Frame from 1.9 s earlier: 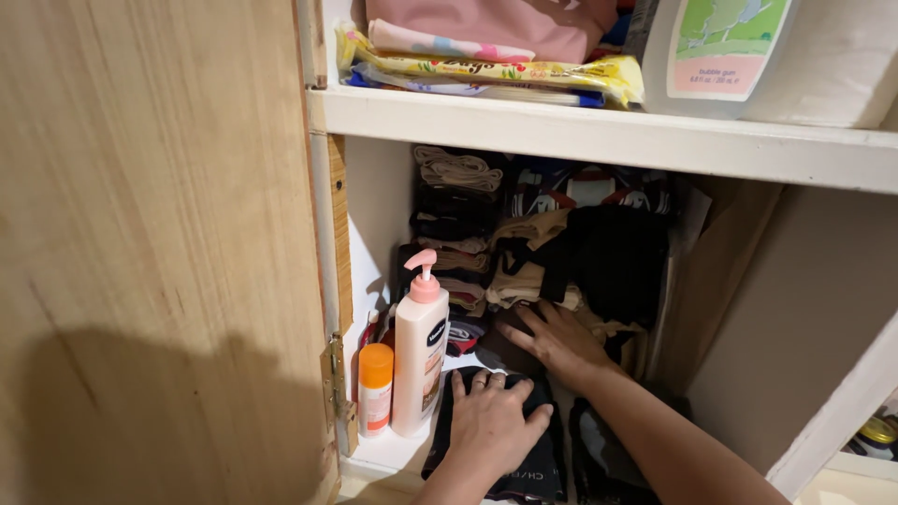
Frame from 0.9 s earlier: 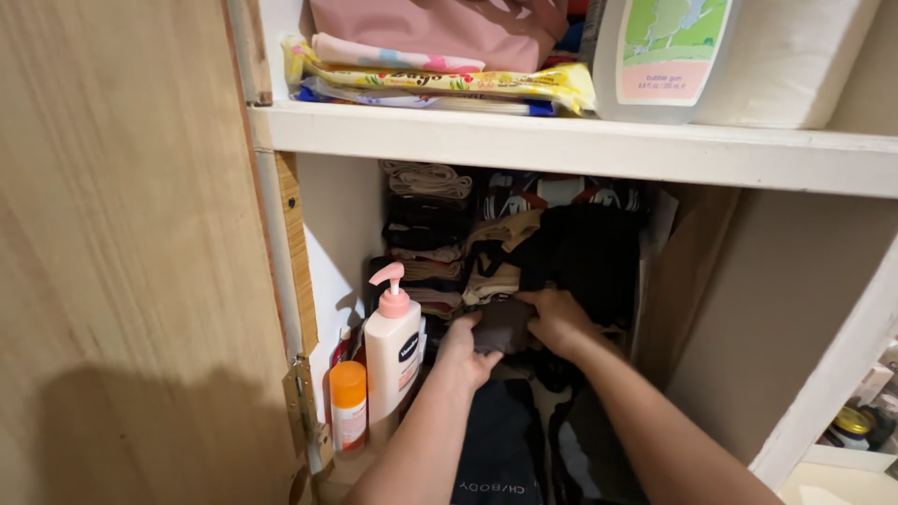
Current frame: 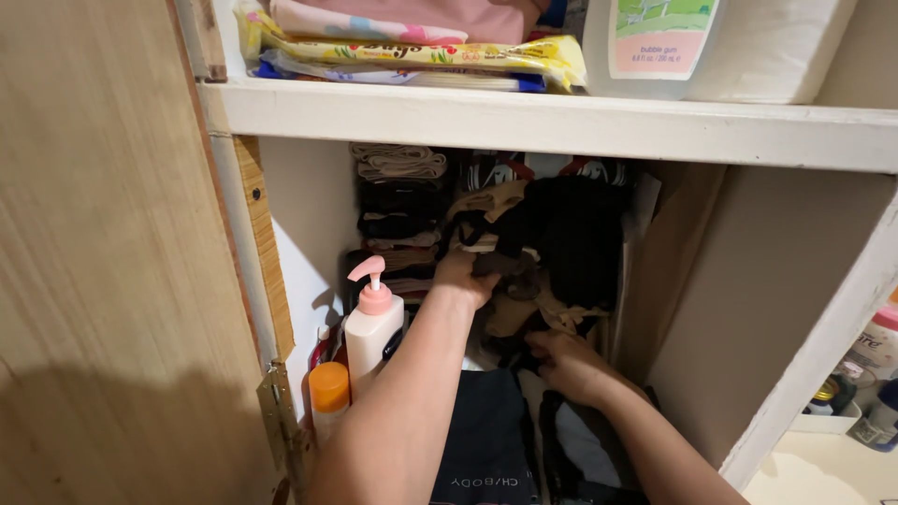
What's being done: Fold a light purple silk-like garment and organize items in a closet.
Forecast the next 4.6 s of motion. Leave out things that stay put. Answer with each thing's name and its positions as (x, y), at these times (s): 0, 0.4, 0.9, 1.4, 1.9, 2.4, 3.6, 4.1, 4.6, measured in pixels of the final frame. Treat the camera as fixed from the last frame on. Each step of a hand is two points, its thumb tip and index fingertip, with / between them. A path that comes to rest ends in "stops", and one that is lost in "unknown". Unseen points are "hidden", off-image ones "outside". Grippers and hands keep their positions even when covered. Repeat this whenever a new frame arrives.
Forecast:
stack of brown, beige and black bras: (508, 241) (508, 241) (501, 241) (510, 259) (497, 268) (498, 265) (493, 268) (491, 265) (515, 276)
left hand: (472, 240)/(490, 230) (471, 242)/(483, 239) (480, 251)/(490, 245) (476, 272)/(483, 271) (480, 301)/(459, 310) (473, 295)/(462, 313) (458, 311)/(455, 308) (473, 315)/(474, 289) (507, 233)/(489, 177)
right hand: (544, 370)/(528, 337) (510, 341)/(495, 319) (509, 322)/(510, 311) (500, 354)/(494, 308) (518, 322)/(519, 302) (516, 354)/(533, 321) (521, 275)/(513, 258) (523, 289)/(512, 266) (532, 245)/(533, 211)

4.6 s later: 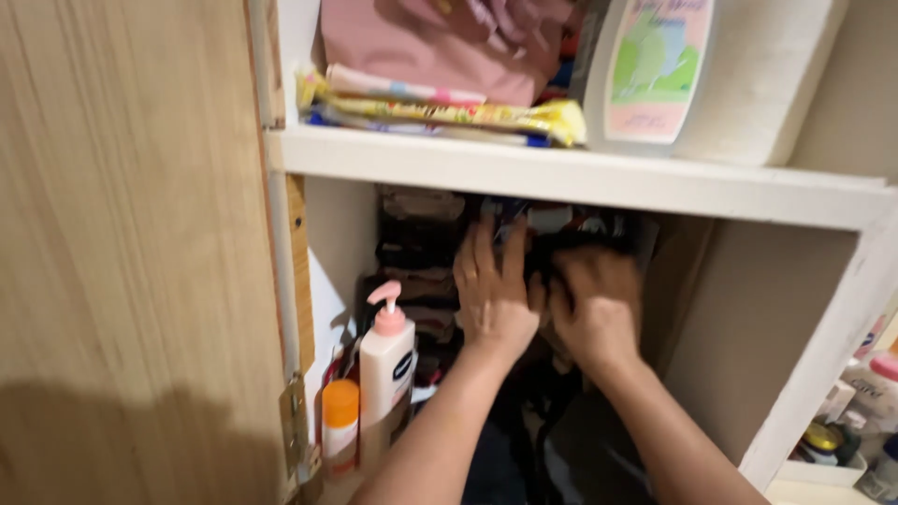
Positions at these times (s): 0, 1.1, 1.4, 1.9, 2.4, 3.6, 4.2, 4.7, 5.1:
stack of brown, beige and black bras: (539, 316) (514, 321) stops
left hand: (533, 273)/(518, 220) (529, 247)/(529, 199) (504, 175)/(490, 136) (467, 216)/(458, 159) (444, 264)/(451, 192) (494, 289)/(499, 219) (476, 359)/(488, 304) (456, 367)/(475, 313) (447, 359)/(481, 330)
right hand: (558, 286)/(559, 253) (575, 256)/(563, 214) (507, 242)/(515, 191) (504, 232)/(510, 194) (485, 229)/(487, 204) (542, 290)/(528, 268) (546, 381)/(536, 359) (538, 394)/(526, 372) (546, 389)/(533, 371)

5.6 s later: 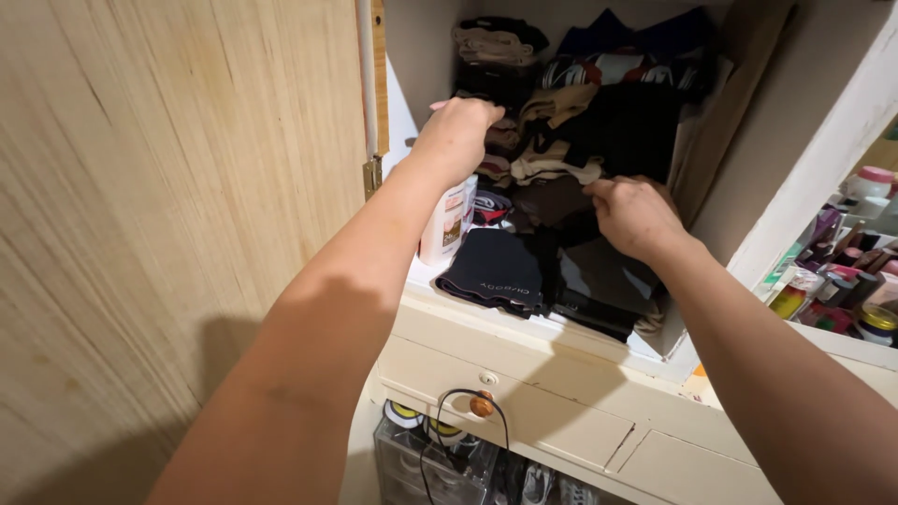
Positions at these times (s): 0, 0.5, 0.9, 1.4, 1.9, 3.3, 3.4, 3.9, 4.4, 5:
pink pump lotion bottle: (448, 213) (436, 209) (422, 203) (421, 199) (412, 216) (471, 180) (449, 184) (423, 191) (441, 185) (441, 185)
left hand: (469, 135)/(503, 110) (449, 126)/(483, 102) (440, 125)/(455, 107) (433, 147)/(440, 138) (440, 137)/(449, 125) (418, 146)/(435, 139) (413, 124)/(427, 117) (428, 113)/(430, 102) (489, 164)/(495, 139) (501, 196)/(507, 188)
right hand: (596, 202)/(587, 188) (558, 200)/(544, 185) (495, 197)/(480, 187) (463, 213)/(453, 189) (415, 183)/(452, 152) (486, 167)/(493, 149) (459, 173)/(472, 148) (422, 186)/(452, 157) (515, 169)/(522, 135) (559, 192)/(549, 177)

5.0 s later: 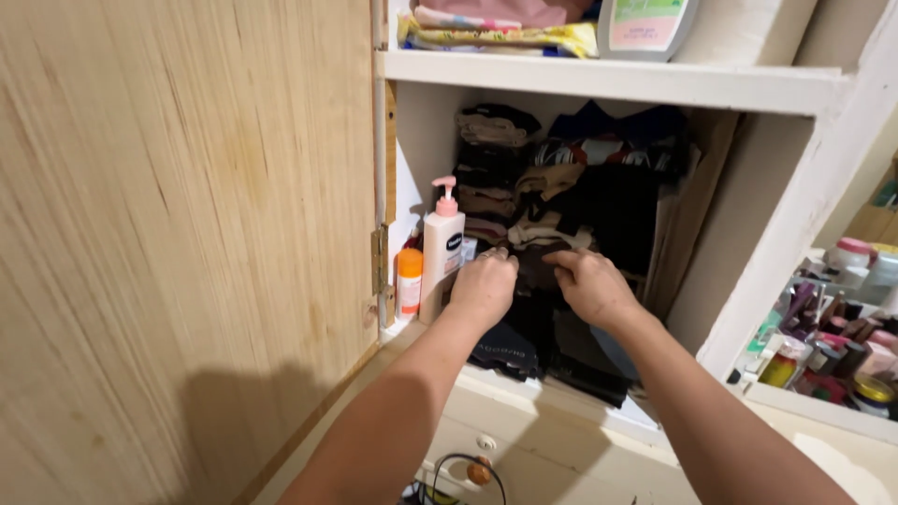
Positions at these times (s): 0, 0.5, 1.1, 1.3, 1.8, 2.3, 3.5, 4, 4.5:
folded gray and black garment: (592, 353) (597, 364) (616, 371) (605, 375) (600, 365) (607, 376) (607, 376) hidden hidden
left hand: (503, 276)/(509, 269) (529, 350)/(525, 322) (537, 334)/(532, 312) (544, 331)/(538, 309) (541, 336)/(536, 309) (556, 328)/(550, 297) unknown
right hand: (558, 274)/(548, 260) (535, 371)/(542, 324) (569, 407)/(565, 327) (576, 335)/(576, 305) (554, 348)/(562, 320) (572, 347)/(584, 314) unknown

